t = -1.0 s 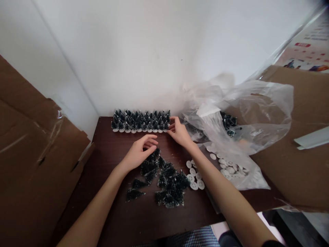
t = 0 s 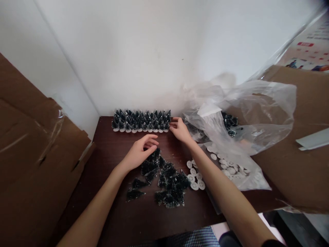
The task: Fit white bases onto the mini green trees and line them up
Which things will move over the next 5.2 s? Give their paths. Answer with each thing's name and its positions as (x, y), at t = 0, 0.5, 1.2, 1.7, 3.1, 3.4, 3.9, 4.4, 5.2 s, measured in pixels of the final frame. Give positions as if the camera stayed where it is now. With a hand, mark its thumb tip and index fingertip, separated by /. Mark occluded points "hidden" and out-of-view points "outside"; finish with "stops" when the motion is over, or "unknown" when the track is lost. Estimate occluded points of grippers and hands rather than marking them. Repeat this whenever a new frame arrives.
mini green tree: (155, 154) (155, 154) (155, 154) (155, 153) (155, 141) (157, 142) (162, 146) (162, 146) (160, 144)
round white base: (189, 164) (189, 164) (187, 163) (170, 148) (163, 149) (165, 147) (169, 143) (170, 143) (166, 148)
left hand: (157, 145)/(158, 138) (159, 157)/(161, 149) (155, 156)/(158, 147) (158, 157)/(160, 151) (155, 141)/(151, 129) (157, 143)/(152, 129) (161, 147)/(160, 135) (161, 147)/(160, 137) (160, 144)/(157, 134)
right hand: (171, 127)/(171, 119) (176, 141)/(174, 136) (190, 164)/(185, 161) (170, 150)/(169, 144) (161, 153)/(162, 147) (163, 150)/(165, 145) (168, 147)/(169, 142) (168, 146)/(169, 142) (162, 153)/(167, 144)

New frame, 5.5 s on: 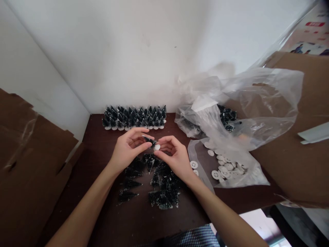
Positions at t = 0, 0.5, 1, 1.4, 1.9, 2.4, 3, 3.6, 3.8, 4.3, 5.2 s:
mini green tree: (150, 141) (153, 141) (154, 144) (154, 145) (164, 139) (168, 124) (168, 121) stops
round white base: (157, 147) (156, 150) (154, 152) (153, 153) (161, 145) (166, 130) (166, 126) stops
left hand: (152, 143)/(149, 132) (154, 144)/(147, 128) (155, 144)/(154, 141) (155, 145)/(154, 142) (148, 137)/(149, 134) (147, 137)/(148, 134) (147, 139)/(149, 135) (147, 138)/(150, 135) (146, 139)/(150, 136) (147, 148)/(151, 148) (149, 159)/(153, 153)
right hand: (154, 153)/(159, 143) (154, 155)/(158, 136) (153, 157)/(154, 138) (153, 158)/(151, 138) (159, 150)/(164, 133) (169, 130)/(168, 118) (171, 126)/(168, 116) (169, 127)/(165, 114) (169, 129)/(167, 113) (182, 153)/(181, 150) (185, 158)/(178, 151)

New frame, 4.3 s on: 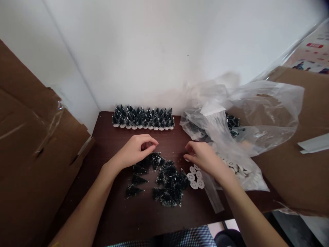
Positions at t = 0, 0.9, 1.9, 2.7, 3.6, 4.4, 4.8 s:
mini green tree: (155, 158) (153, 155) (153, 148) (148, 138) (151, 137) (151, 137) (155, 140)
round white base: (187, 159) (187, 158) (165, 142) (162, 144) (160, 150) (165, 140) (163, 143)
left hand: (156, 146)/(159, 147) (156, 157)/(160, 152) (154, 149)/(163, 143) (155, 139)/(153, 135) (156, 138)/(154, 134) (156, 137)/(151, 134) (157, 135)/(152, 135)
right hand: (187, 154)/(186, 151) (189, 159)/(183, 152) (165, 142)/(165, 137) (163, 144)/(163, 141) (162, 150)/(161, 148) (166, 143)/(168, 139) (164, 143)/(165, 140)

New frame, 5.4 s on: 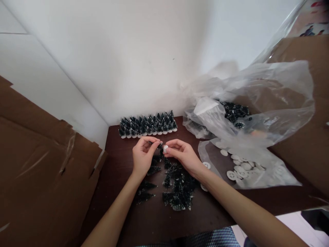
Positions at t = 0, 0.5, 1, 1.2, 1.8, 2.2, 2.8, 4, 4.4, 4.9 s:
mini green tree: (159, 146) (159, 144) (160, 144) (160, 144) (159, 144) (160, 143) (152, 141) (120, 141) (121, 141) (122, 139)
round white base: (166, 149) (167, 148) (168, 148) (168, 146) (167, 148) (167, 147) (160, 143) hidden hidden hidden
left hand: (158, 141)/(156, 142) (159, 144)/(161, 141) (160, 146)/(162, 141) (163, 149)/(164, 142) (164, 150)/(160, 134) (165, 150)/(156, 129) (162, 147)/(156, 130) (124, 142)/(121, 138) (124, 142)/(119, 135) (125, 141)/(118, 134)
right hand: (165, 149)/(167, 145) (167, 148)/(169, 145) (167, 148)/(170, 144) (168, 147)/(170, 142) (167, 148)/(169, 143) (168, 147)/(169, 142) (169, 144)/(170, 140) (167, 147)/(169, 145) stops

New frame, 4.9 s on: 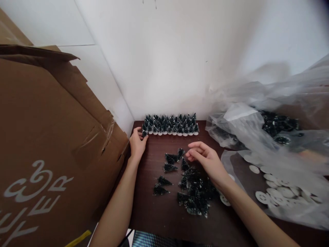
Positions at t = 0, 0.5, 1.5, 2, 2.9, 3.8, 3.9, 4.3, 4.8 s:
round white base: hidden hidden hidden hidden (223, 181) (222, 180) (222, 180) (214, 174) (204, 162)
left hand: (146, 136)/(142, 128) (147, 136)/(141, 127) (145, 137)/(140, 126) (149, 132)/(140, 122) (181, 156)/(185, 153) (167, 141)/(171, 144) (166, 142)/(170, 145) (166, 142)/(171, 144) (170, 142)/(174, 142)
right hand: (189, 149)/(189, 148) (188, 150)/(189, 149) (187, 151)/(188, 151) (195, 147)/(194, 146) (200, 159)/(206, 166) (222, 182)/(217, 172) (223, 183)/(217, 173) (216, 177)/(211, 170) (204, 165)/(203, 162)

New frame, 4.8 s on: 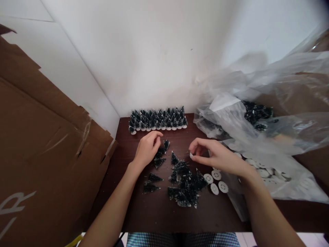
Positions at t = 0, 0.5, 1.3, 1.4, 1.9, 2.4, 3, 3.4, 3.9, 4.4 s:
mini green tree: (166, 145) (166, 145) (166, 144) (166, 143) (167, 144) (168, 146) (170, 147) (172, 148) (173, 148) (173, 144)
round white base: (192, 155) (191, 150) (189, 151) (189, 151) (188, 152) (187, 152) (187, 152) (187, 152) (187, 147) (185, 144)
left hand: (158, 138)/(163, 137) (161, 138)/(163, 141) (168, 141)/(166, 141) (169, 144)/(166, 140) (168, 147)/(168, 143) (169, 148)/(170, 146) (169, 148)/(172, 141) (172, 150)/(172, 145) (171, 150)/(174, 145) (171, 147)/(175, 141)
right hand: (192, 158)/(192, 154) (192, 152)/(191, 149) (190, 152)/(186, 148) (190, 153)/(186, 148) (189, 153)/(185, 149) (189, 154)/(185, 150) (189, 154)/(185, 150) (189, 153)/(185, 148) (189, 148)/(186, 144) (185, 143)/(186, 140)

